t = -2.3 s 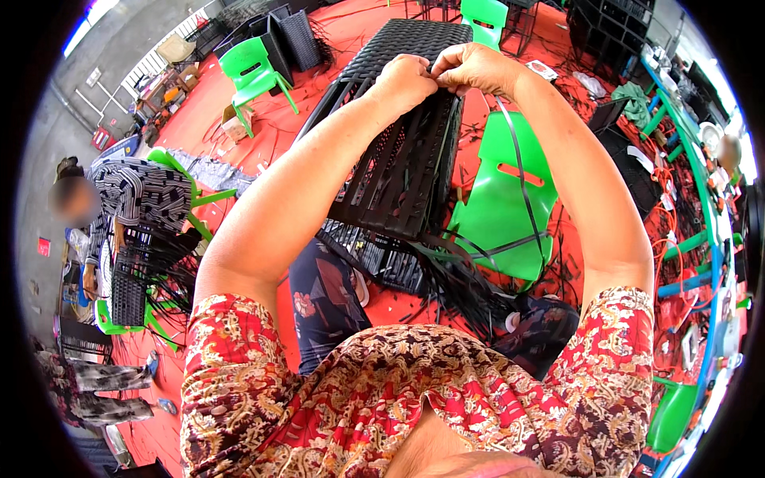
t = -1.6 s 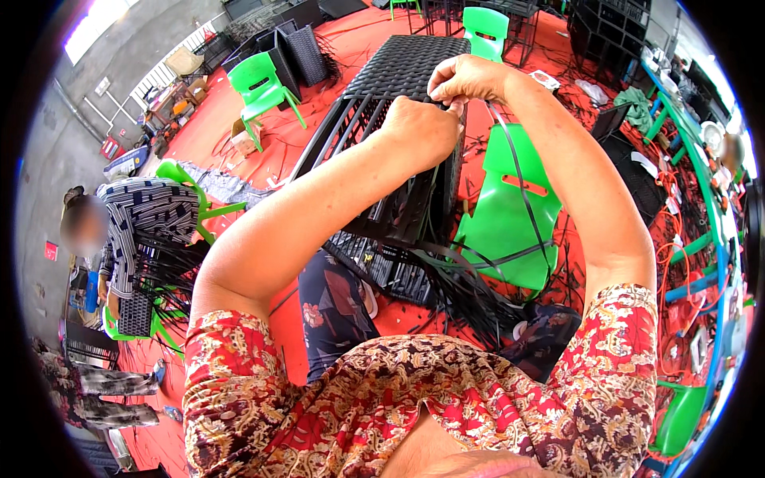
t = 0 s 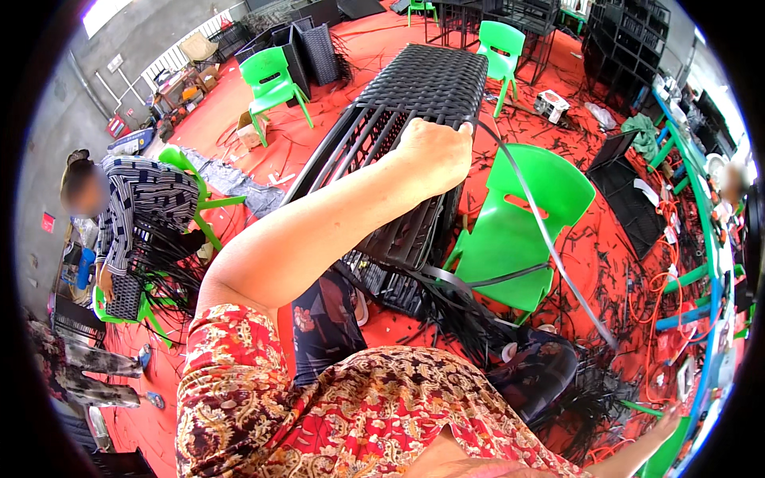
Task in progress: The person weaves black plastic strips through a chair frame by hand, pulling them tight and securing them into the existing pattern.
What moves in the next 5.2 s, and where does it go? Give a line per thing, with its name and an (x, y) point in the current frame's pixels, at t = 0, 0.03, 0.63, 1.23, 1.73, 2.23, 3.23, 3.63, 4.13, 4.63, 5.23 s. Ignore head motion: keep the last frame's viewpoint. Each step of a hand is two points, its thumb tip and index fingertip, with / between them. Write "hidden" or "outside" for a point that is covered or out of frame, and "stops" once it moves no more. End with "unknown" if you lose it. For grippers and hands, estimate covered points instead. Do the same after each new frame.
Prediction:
black woven chair frame: (400, 149) (401, 150) (419, 143) (426, 145) (413, 143) (457, 211) (428, 183) (427, 169) (427, 162) stops
long black plastic strip: (538, 215) (539, 213) (518, 119) (544, 161) (464, 191) (498, 166) (565, 115) (581, 126) (571, 127) (539, 152) (502, 131)
left hand: (463, 151)/(461, 127) (464, 152)/(462, 126) (490, 148)/(482, 127) (496, 144)/(483, 138) (500, 150)/(492, 148) (514, 155)/(510, 148) (501, 150)/(495, 127) (491, 146)/(498, 129) (507, 124)/(507, 120) (442, 29)/(472, 41) (443, 117)/(449, 106)
right hand: (685, 314)/(688, 305) (696, 306)/(699, 296) (530, 112)/(528, 119) (609, 202)/(599, 213) (529, 238)/(529, 227) (322, 175)/(328, 172) (588, 140)/(573, 144) (594, 156)/(578, 151) (586, 165)/(577, 164) (565, 181)/(559, 187) (516, 131)/(516, 147)

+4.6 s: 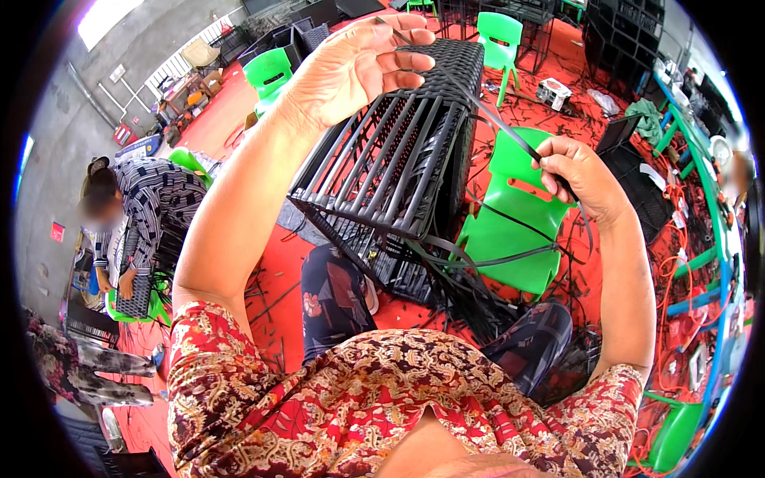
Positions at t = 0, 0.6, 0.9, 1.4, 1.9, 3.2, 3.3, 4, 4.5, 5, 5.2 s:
long black plastic strip: (508, 129) (476, 114) (486, 127) (487, 117) (488, 96) (534, 143) (534, 144) (537, 149) (539, 147) (496, 146) (500, 142)
left hand: (388, 21)/(424, 28) (419, 105)/(424, 94) (426, 125)/(434, 115) (430, 123)/(437, 111) (422, 106)/(422, 102) (419, 113)/(423, 106) (419, 115)/(424, 108) (422, 111)/(426, 101) (429, 101)/(428, 100) (401, 71)/(402, 65) (407, 73)/(412, 71)
right hand: (545, 159)/(539, 166) (489, 111)/(491, 128) (501, 124)/(507, 138) (505, 110)/(513, 123) (502, 91)/(514, 107) (464, 86)/(480, 92) (465, 87)/(480, 92) (471, 99)/(486, 105) (464, 100)/(479, 106) (422, 76)/(421, 78) (414, 77)/(420, 86)

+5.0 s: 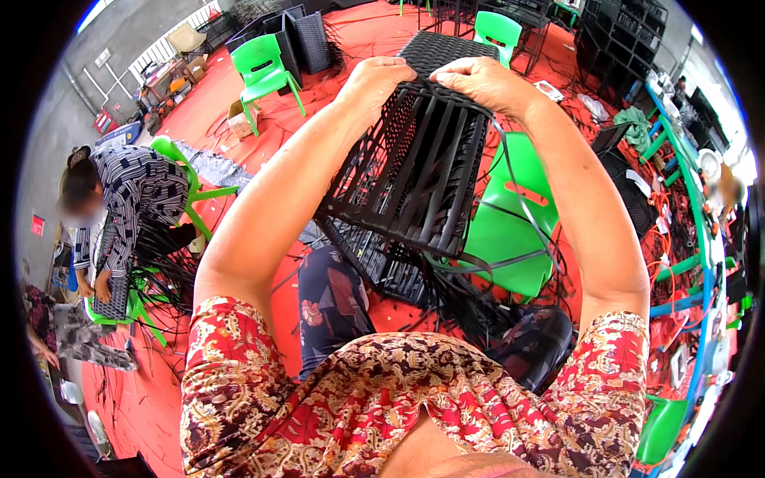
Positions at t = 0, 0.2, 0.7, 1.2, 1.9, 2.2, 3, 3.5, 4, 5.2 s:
black woven chair frame: (418, 149) (422, 147) (452, 157) (465, 154) (474, 154) (467, 151) (466, 170) (473, 171) (461, 149) (426, 146)
long black plastic strip: (507, 155) (512, 152) (548, 182) (474, 107) (457, 105) (430, 89) (453, 98) (448, 101) (521, 133) (487, 108)
left hand: (418, 72)/(417, 65) (425, 74)/(428, 73) (444, 121)/(446, 114) (463, 100)/(465, 99) (449, 114)/(452, 105) (424, 83)/(430, 78) (452, 119)/(458, 110) (435, 105)/(437, 109) (372, 128)/(377, 112) (362, 136)/(367, 121)
right hand: (440, 79)/(436, 80) (430, 79)/(435, 89) (469, 100)/(469, 105) (475, 100)/(477, 100) (461, 103)/(472, 111) (443, 86)/(447, 94) (456, 90)/(450, 89) (454, 91)/(463, 83) (558, 180)/(563, 157) (529, 146)/(527, 134)

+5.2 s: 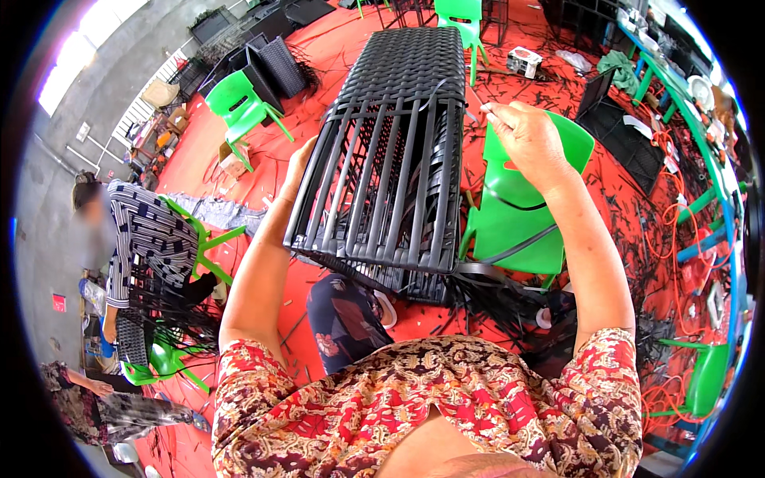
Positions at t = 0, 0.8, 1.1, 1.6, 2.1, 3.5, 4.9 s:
black woven chair frame: (388, 149) (378, 152) (385, 153) (383, 153) (381, 159) (388, 145) (368, 150)
long black plastic strip: (436, 93) (406, 105) (386, 108) (321, 124) (394, 106) (439, 79) (377, 99)
left hand: (329, 156)/(329, 141) (298, 146)/(297, 148) (312, 144)/(308, 139) (261, 168)/(262, 168) (369, 116)/(376, 97) (326, 129)/(327, 120) (291, 168)/(292, 171)
right hand: (490, 119)/(486, 108) (480, 112)/(475, 100) (471, 101)/(466, 92) (453, 102)/(448, 89) (441, 102)/(436, 90) (489, 78)/(479, 64) (451, 102)/(428, 86)

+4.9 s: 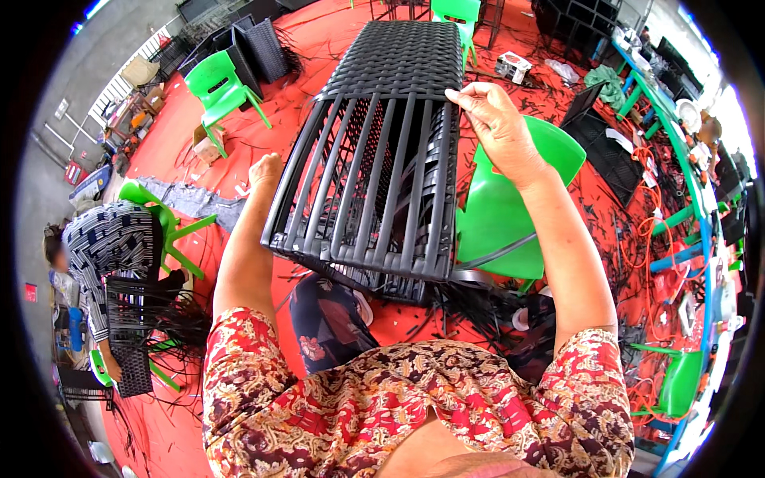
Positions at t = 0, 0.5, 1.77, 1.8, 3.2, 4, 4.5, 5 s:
black woven chair frame: (380, 149) (365, 139) (388, 144) (388, 144) (421, 154) (429, 155) (431, 153) (423, 147)
long black plastic strip: (388, 97) (357, 103) (378, 102) (377, 102) (324, 120) (324, 120) (324, 120) hidden
left hand: (284, 154)/(283, 157) (306, 118)/(313, 115) (322, 125)/(319, 118) (323, 126)/(320, 118) (436, 115)/(448, 92) (420, 99)/(425, 81) (410, 94)/(417, 74) (404, 94)/(406, 77)
right hand: (470, 114)/(453, 95) (448, 114)/(433, 102) (470, 119)/(437, 105) (471, 119)/(438, 105) (484, 106)/(465, 76) (466, 109)/(455, 79) (438, 90)/(444, 66) (434, 90)/(442, 66)

